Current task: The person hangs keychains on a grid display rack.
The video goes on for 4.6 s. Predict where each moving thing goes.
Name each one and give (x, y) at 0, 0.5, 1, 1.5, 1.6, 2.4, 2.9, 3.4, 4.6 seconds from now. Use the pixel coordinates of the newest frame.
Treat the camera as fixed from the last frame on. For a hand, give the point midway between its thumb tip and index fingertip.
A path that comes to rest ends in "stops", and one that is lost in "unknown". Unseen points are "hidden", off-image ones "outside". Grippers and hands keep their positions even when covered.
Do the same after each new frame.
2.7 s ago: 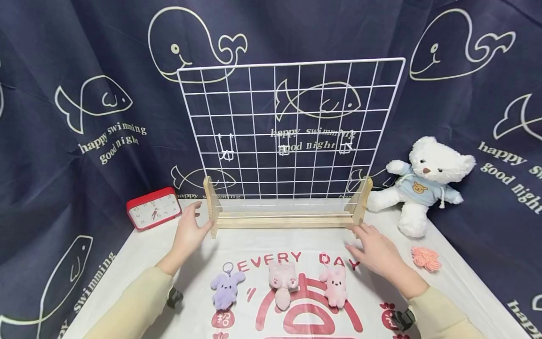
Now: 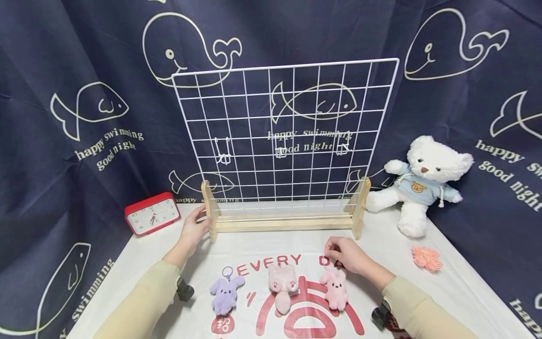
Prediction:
pink bunny plush keychain: (335, 288) (335, 288) (338, 281) (336, 266) (335, 264) (339, 236) (344, 224) (344, 209) (346, 187)
right hand: (331, 255) (332, 252) (339, 242) (342, 232) (343, 230) (351, 210) (355, 195) (356, 178) (361, 151)

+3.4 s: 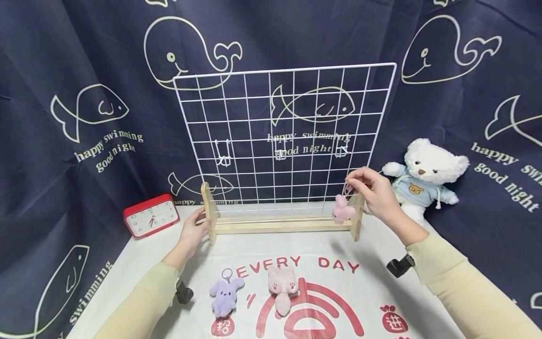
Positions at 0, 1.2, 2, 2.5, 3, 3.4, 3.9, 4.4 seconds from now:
pink bunny plush keychain: (343, 211) (345, 189) (342, 183) (338, 182) stops
right hand: (355, 180) (360, 154) (356, 146) (352, 145) (352, 145) (356, 150) (353, 173) (324, 205)

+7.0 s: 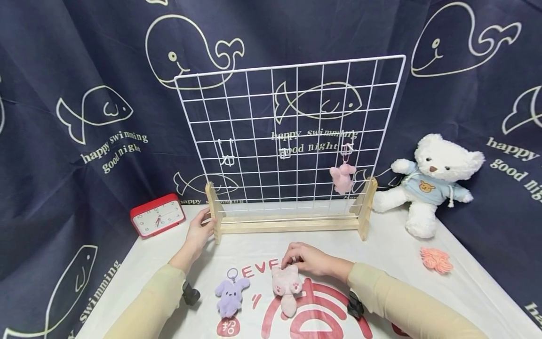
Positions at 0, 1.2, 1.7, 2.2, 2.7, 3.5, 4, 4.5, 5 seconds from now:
pale pink fox plush keychain: (288, 285) (291, 283) (292, 273) (290, 258) (288, 244) (289, 226) (285, 210) (284, 197) (283, 187)
right hand: (291, 270) (296, 260) (296, 249) (297, 235) (296, 227) (297, 204) (294, 185) (292, 170) (291, 162)

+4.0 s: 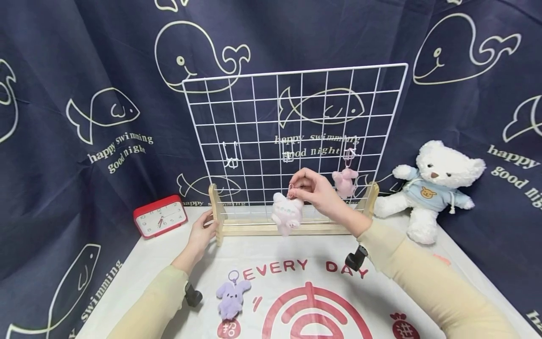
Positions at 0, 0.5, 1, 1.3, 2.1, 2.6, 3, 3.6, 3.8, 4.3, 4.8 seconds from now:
pale pink fox plush keychain: (287, 213) (286, 199) (286, 190) (286, 187) (286, 182) stops
right hand: (296, 188) (295, 174) (295, 165) (295, 162) (295, 160) (297, 158) (300, 162) (305, 177) (299, 187) (274, 227) (261, 248)

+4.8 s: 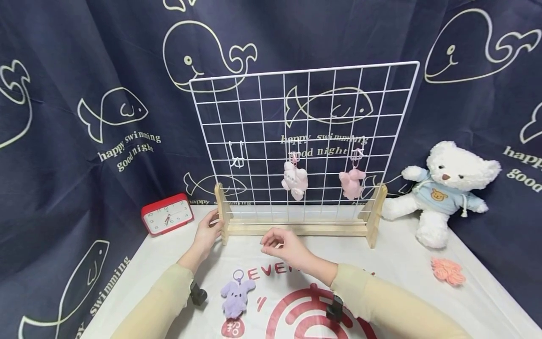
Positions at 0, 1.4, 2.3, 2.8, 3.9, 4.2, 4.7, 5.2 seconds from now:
purple bunny plush keychain: (236, 298) (236, 298) (237, 298) (237, 299) (236, 298) (237, 299) (236, 298) (240, 278)
right hand: (266, 248) (244, 273) (241, 279) (243, 281) (248, 274) (247, 274) (245, 265) (244, 250)

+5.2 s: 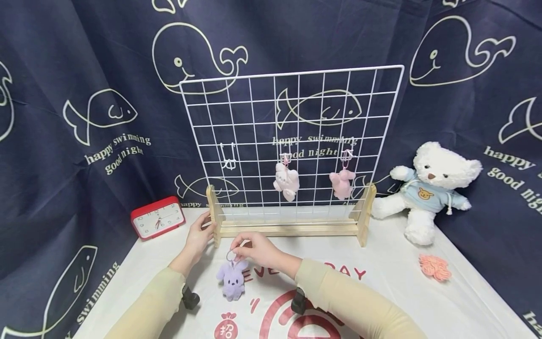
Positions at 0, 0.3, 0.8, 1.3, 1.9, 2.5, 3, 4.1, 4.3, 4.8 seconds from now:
purple bunny plush keychain: (233, 280) (236, 262) (241, 246) (242, 236) (236, 218) (226, 199) (226, 195) (228, 191) stops
right hand: (237, 252) (238, 240) (241, 222) (242, 208) (237, 190) (226, 171) (229, 165) (231, 164) (233, 164) (236, 166)

